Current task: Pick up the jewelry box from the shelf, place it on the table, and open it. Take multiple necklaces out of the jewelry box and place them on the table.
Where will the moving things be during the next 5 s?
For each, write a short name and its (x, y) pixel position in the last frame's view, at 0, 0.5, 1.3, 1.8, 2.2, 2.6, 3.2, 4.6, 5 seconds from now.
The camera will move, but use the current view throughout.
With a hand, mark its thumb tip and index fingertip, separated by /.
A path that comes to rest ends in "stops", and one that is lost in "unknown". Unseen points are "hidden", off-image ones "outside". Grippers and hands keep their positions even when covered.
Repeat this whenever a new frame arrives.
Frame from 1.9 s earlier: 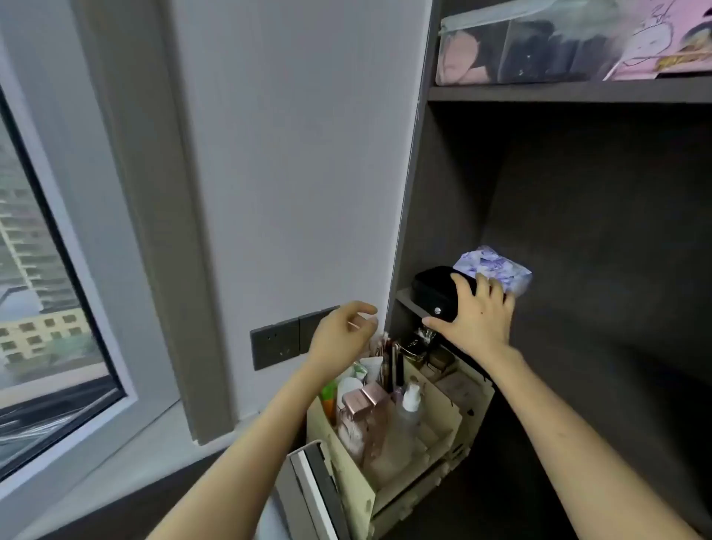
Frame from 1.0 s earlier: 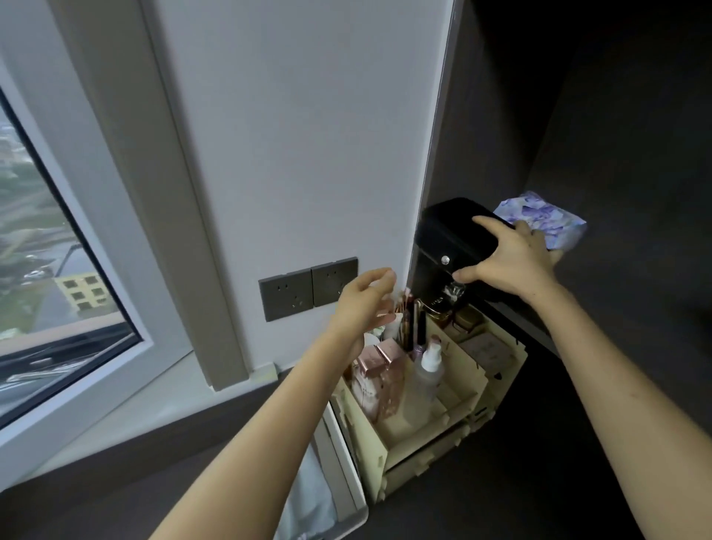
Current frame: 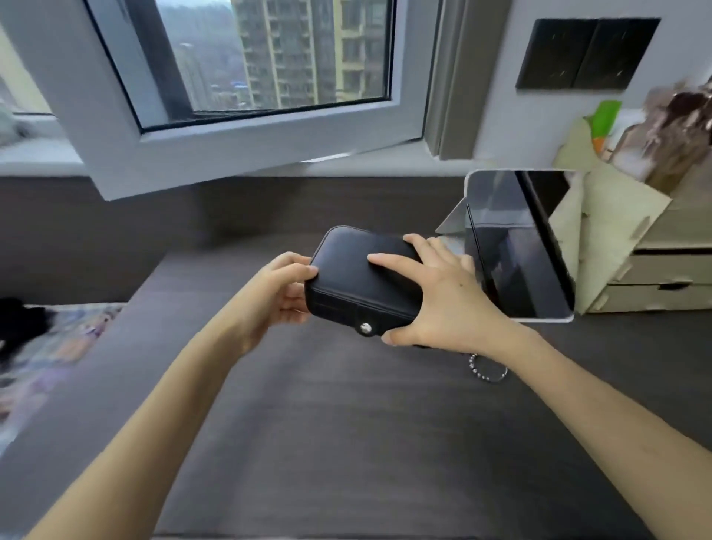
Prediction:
black jewelry box: (368, 283) (297, 347) (306, 344) (314, 350) (328, 350) (315, 349) (308, 346) (307, 344) (311, 311)
tangled gold and silver necklaces with ball pendant: hidden hidden hidden (319, 340) (319, 340) (319, 340) (314, 332) (320, 294) (329, 338)
left hand: (316, 275)/(318, 274) (243, 339)/(253, 339) (251, 332)/(268, 296) (270, 311)/(276, 296) (270, 279)/(279, 286) (253, 281)/(258, 294) (287, 319)/(292, 309) (309, 351)/(311, 323) (318, 356)/(319, 323)
right hand: (376, 337)/(365, 252) (312, 403)/(292, 322) (320, 384)/(315, 317) (333, 274)/(330, 273) (359, 228)/(345, 242) (343, 267)/(340, 260) (304, 331)/(305, 319) (322, 283)/(321, 287) (329, 327)/(327, 327)

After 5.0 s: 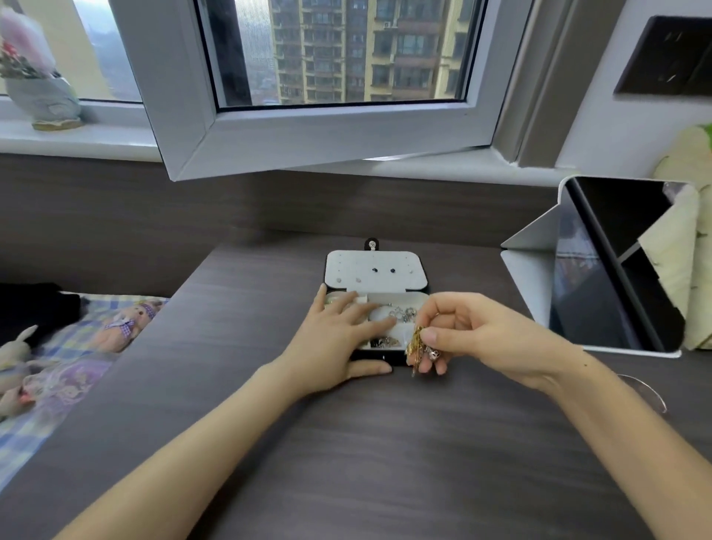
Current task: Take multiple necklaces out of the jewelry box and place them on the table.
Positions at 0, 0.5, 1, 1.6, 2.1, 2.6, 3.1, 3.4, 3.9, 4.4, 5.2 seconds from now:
tangled gold and silver necklaces with ball pendant: (421, 349) (397, 370) (316, 376) (239, 357) (246, 348) stops
knotted gold butterfly necklace: (428, 353) (428, 353) (428, 353) (428, 353) (428, 353) (423, 325) (418, 300) (415, 280) (374, 403) (367, 410) (362, 419)
silver necklace with pale pendant: (405, 314) (405, 314) (405, 314) (405, 314) (405, 314) (391, 299) (400, 299) (410, 267) (367, 377) (349, 379) (347, 379)
left hand: (387, 370)/(383, 333) (398, 365)/(395, 353) (300, 362)/(300, 364) (220, 336)/(226, 339) (248, 333)/(236, 321) (328, 293)/(332, 289) (333, 312)/(339, 308) (354, 311)/(357, 303) (365, 379)/(366, 385) (326, 355)/(326, 371) (315, 369)/(326, 362)
right hand: (417, 335)/(416, 335) (389, 362)/(391, 363) (321, 365)/(320, 373) (257, 326)/(254, 329) (283, 298)/(280, 298) (408, 302)/(401, 293) (417, 290)/(417, 293) (412, 254)/(413, 257) (375, 360)/(378, 361) (369, 370)/(366, 362) (365, 401)/(382, 402)

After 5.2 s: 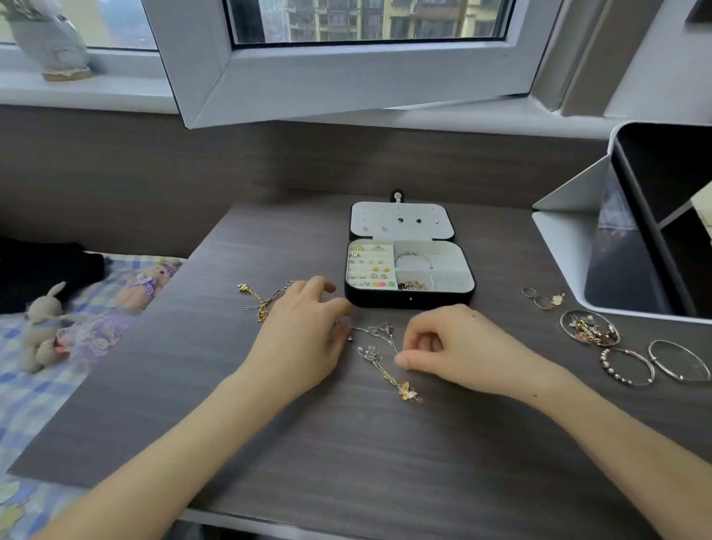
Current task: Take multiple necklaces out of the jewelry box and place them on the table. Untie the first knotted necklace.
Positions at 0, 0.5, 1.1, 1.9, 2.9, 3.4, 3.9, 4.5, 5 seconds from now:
black jewelry box: (407, 264) (407, 264) (406, 263) (410, 246) stops
knotted gold butterfly necklace: (387, 374) (368, 375) (358, 375) (358, 375) (358, 375) (358, 375) (358, 375) (362, 400) (380, 413)
silver necklace with pale pendant: (376, 332) (379, 326) (416, 327) (416, 327) (416, 327) (420, 325) (375, 295) stops
rose-gold necklace with round pendant: (412, 285) (412, 285) (407, 286) (420, 247) (501, 365) (489, 344) (476, 324) stops
left hand: (338, 325)/(349, 320) (290, 364)/(350, 373) (381, 298)/(382, 278) (372, 270)/(363, 259) (378, 329)/(418, 332) (386, 324)/(395, 321) (345, 321)/(362, 316) (327, 390)/(324, 389) (349, 409)/(347, 396)
right hand: (390, 357)/(408, 359) (413, 321)/(404, 318) (407, 283)/(395, 277) (420, 240)/(424, 238) (469, 321)/(470, 324) (471, 292)/(468, 289) (394, 366)/(398, 356) (388, 417)/(410, 407) (358, 403)/(353, 393)

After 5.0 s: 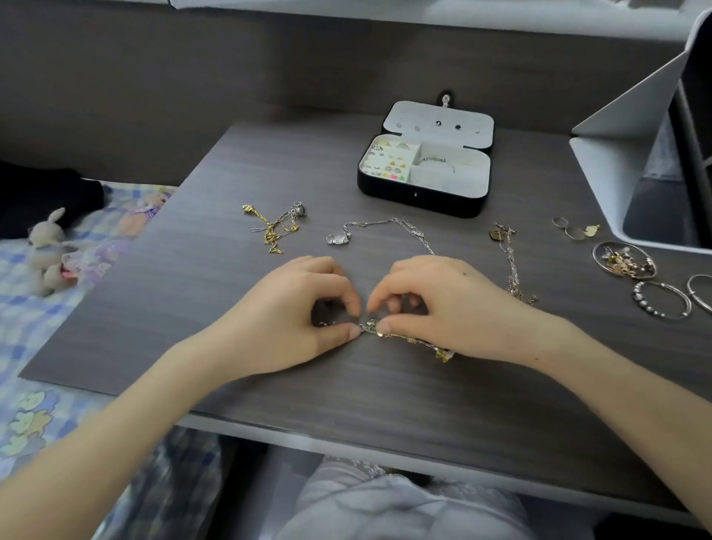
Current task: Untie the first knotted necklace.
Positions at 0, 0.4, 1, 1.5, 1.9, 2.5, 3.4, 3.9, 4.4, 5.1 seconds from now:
knotted gold butterfly necklace: (395, 335) (400, 327) (384, 314) (365, 297) (375, 293) (371, 291) (373, 296) (375, 285) (369, 280) (343, 284)
left hand: (363, 330)/(360, 319) (388, 313)/(378, 309) (367, 298)/(364, 295) (368, 286)/(360, 286) (371, 277)/(352, 275) (360, 269)/(349, 272) (362, 267)/(353, 269) (366, 269)/(356, 273) (364, 270)/(355, 278) (340, 261)/(333, 267)
right hand: (371, 325)/(366, 316) (383, 294)/(380, 297) (377, 303)/(378, 304) (369, 311)/(383, 312) (385, 294)/(392, 295) (389, 311)/(390, 298) (387, 286)/(380, 284) (370, 274)/(376, 288) (377, 268)/(388, 282) (343, 257)/(351, 259)

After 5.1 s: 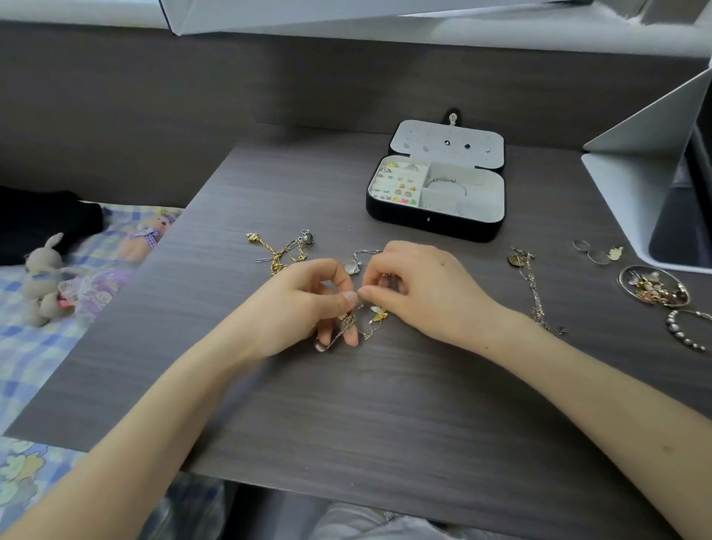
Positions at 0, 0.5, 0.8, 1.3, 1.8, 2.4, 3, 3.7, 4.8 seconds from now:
knotted gold butterfly necklace: (356, 320) (353, 327) (373, 340) (386, 352) (373, 346) (363, 346) (368, 347) (361, 356) (362, 358)
left hand: (353, 295)/(346, 303) (335, 292)/(328, 304) (368, 297)/(360, 308) (376, 293)/(376, 296) (334, 307)/(344, 284) (327, 294)/(336, 289) (293, 335)/(356, 338) (276, 355)/(350, 346) (284, 344)/(336, 336)
right hand: (356, 289)/(363, 290) (379, 355)/(399, 359) (392, 398)/(415, 396) (361, 315)/(369, 319) (375, 320)/(373, 311) (365, 310)/(367, 310) (390, 318)/(396, 322) (348, 307)/(353, 310) (369, 327)/(385, 335)

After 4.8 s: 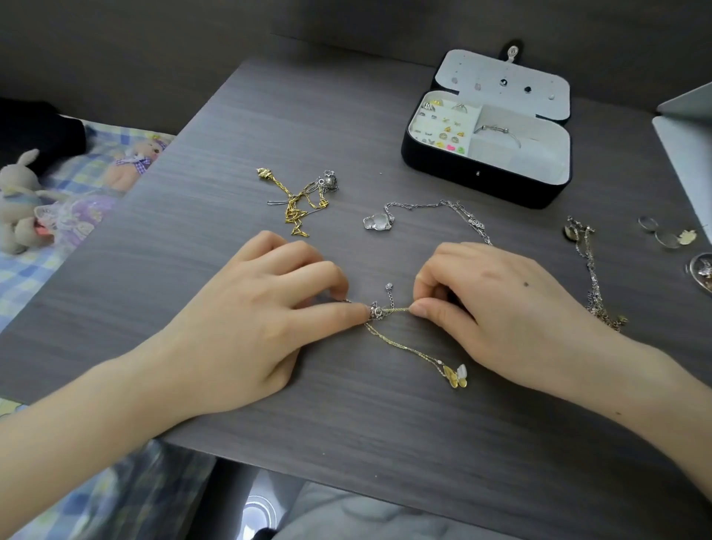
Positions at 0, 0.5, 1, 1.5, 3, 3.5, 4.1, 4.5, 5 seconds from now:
knotted gold butterfly necklace: (389, 331) (386, 329) (385, 329) (392, 337) (386, 331) (376, 327) (371, 316) (364, 311) (368, 319)
left hand: (301, 307)/(362, 302) (305, 309)/(365, 307) (299, 309)/(369, 314) (302, 309)/(381, 312) (356, 319)/(347, 320) (341, 302)/(338, 312) (350, 278)/(338, 289) (324, 276)/(324, 278) (261, 293)/(342, 310)
right hand: (404, 296)/(422, 307) (358, 255)/(374, 257) (390, 308)/(403, 304) (368, 306)/(390, 312) (399, 287)/(402, 281) (404, 262)/(407, 269) (409, 266)/(406, 271) (388, 257)/(381, 257) (416, 288)/(368, 307)

